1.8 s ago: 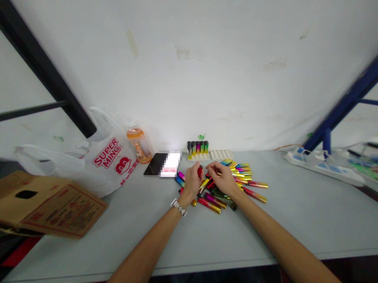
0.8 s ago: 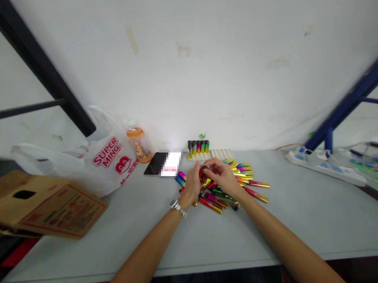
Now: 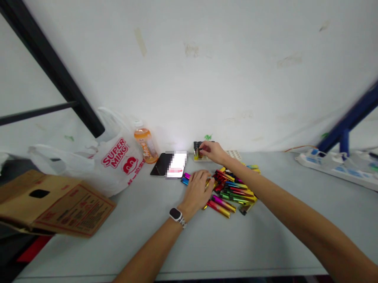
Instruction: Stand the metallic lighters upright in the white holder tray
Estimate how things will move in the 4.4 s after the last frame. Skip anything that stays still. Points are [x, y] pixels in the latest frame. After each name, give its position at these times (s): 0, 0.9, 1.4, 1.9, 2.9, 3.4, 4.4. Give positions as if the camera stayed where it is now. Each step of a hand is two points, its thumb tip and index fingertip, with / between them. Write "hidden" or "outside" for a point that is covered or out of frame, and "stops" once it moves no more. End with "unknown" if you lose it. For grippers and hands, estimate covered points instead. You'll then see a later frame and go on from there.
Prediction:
purple and gold metallic lighter: [187, 176] hidden hidden [206, 169] [202, 163] [209, 172] [208, 174]
left hand: [213, 180]/[214, 178] [217, 174]/[216, 172] [211, 165]/[214, 167] [199, 160]/[202, 165] [206, 161]/[209, 163] [209, 161]/[211, 177] [206, 164]/[209, 178]
right hand: [202, 152]/[200, 150] [204, 150]/[199, 147] [214, 159]/[211, 158] [208, 172]/[213, 173] [221, 165]/[221, 173] [221, 165]/[221, 176] [221, 164]/[220, 177]

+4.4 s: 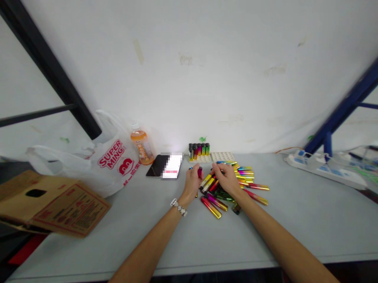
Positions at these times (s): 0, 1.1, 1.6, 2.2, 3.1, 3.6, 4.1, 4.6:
purple and gold metallic lighter: [200, 173] [199, 168] [194, 153] stops
blue and gold metallic lighter: [196, 174] [196, 174] [196, 174] [196, 174] [194, 165] [195, 165] [199, 171] [199, 172]
right hand: [213, 164]/[212, 177] [204, 165]/[203, 162] [195, 153]/[192, 151] [196, 154]/[194, 152] [195, 167]/[198, 169] [205, 171]/[206, 175] [208, 170]/[213, 181] [208, 172]/[213, 182]

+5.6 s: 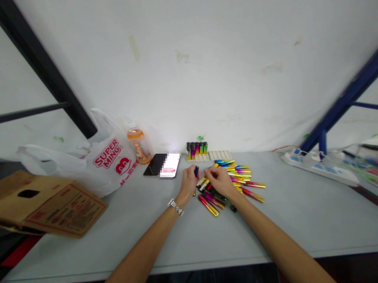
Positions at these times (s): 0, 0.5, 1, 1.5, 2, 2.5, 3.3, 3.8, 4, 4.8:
blue and gold metallic lighter: [196, 171] [195, 171] [200, 171] [197, 149] stops
red and gold metallic lighter: hidden hidden hidden hidden hidden hidden [212, 170] [200, 166] [198, 165] [195, 171]
right hand: [205, 171]/[210, 181] [204, 172]/[204, 167] [204, 168]/[204, 166] [200, 148]/[198, 146] [199, 148]/[195, 147] [199, 148]/[195, 146] [212, 171]/[216, 170] [202, 168]/[205, 170] [201, 171]/[203, 171] [207, 170]/[210, 179]

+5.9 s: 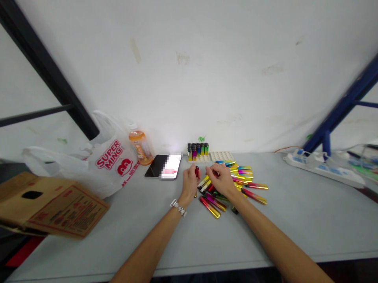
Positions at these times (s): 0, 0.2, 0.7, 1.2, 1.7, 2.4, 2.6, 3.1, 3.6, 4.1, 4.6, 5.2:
red and gold metallic lighter: [197, 172] [198, 172] [199, 174] [201, 156] [197, 153] stops
red and gold metallic lighter: [196, 193] [196, 193] [196, 193] [196, 193] [196, 193] [196, 193] [196, 193] [189, 186] [196, 180] [199, 169] [199, 169] [204, 173]
left hand: [195, 164]/[199, 178] [196, 165]/[198, 177] [196, 163]/[201, 176] [186, 162]/[194, 164] [188, 165]/[195, 170] [185, 166]/[193, 170] [183, 165]/[191, 169] [175, 160]/[184, 166] [177, 160]/[186, 167] [198, 164]/[201, 166] [199, 161]/[203, 177] [199, 165]/[202, 178]
right hand: [206, 169]/[210, 178] [204, 174]/[203, 172] [201, 175]/[200, 170] [203, 155]/[202, 152] [200, 151]/[197, 149] [199, 153]/[195, 149] [198, 157]/[196, 153] [191, 180]/[198, 177] [194, 174]/[203, 170] [200, 164]/[200, 167] [208, 170]/[205, 162] [210, 169]/[209, 172]

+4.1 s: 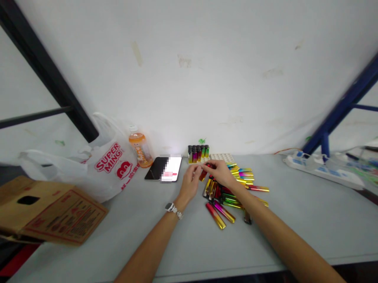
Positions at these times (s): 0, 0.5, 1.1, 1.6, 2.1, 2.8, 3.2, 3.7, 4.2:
red and gold metallic lighter: [204, 173] [202, 174] [204, 176] [201, 176] [202, 176] [202, 177] [204, 166] [198, 156] [198, 156]
left hand: [200, 167]/[203, 169] [201, 164]/[205, 179] [201, 168]/[204, 181] [196, 164]/[203, 181] [201, 170]/[205, 177] [196, 164]/[204, 176] [192, 165]/[197, 167] [186, 165]/[189, 166] [186, 165]/[191, 167]
right hand: [202, 166]/[202, 170] [210, 173]/[207, 165] [212, 171]/[211, 175] [210, 174]/[210, 177] [210, 175]/[209, 178] [204, 176]/[203, 169] [203, 162]/[202, 161] [198, 154]/[197, 154] [197, 154]/[196, 153]

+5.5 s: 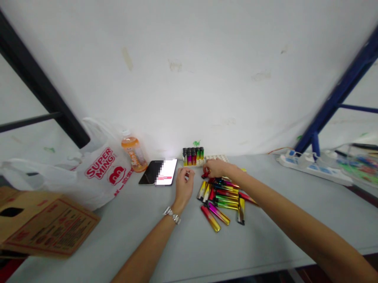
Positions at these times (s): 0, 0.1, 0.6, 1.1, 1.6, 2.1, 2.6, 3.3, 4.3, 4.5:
red and gold metallic lighter: [206, 173] [203, 172] [195, 169] [189, 171] [196, 178] [194, 179] [196, 179] [194, 181] [199, 157] [198, 157]
left hand: [192, 170]/[194, 174] [192, 170]/[193, 174] [194, 169]/[193, 166] [191, 168]/[195, 172] [194, 170]/[198, 184] [189, 168]/[199, 185] [194, 170]/[198, 185] [188, 169]/[196, 184] [189, 170]/[196, 173] [190, 171]/[197, 173]
right hand: [211, 176]/[205, 176] [208, 175]/[203, 174] [195, 174]/[194, 171] [206, 170]/[206, 177] [205, 172]/[205, 180] [204, 172]/[205, 180] [204, 173]/[205, 181] [198, 181]/[197, 175] [199, 155]/[196, 153] [199, 154]/[196, 153]

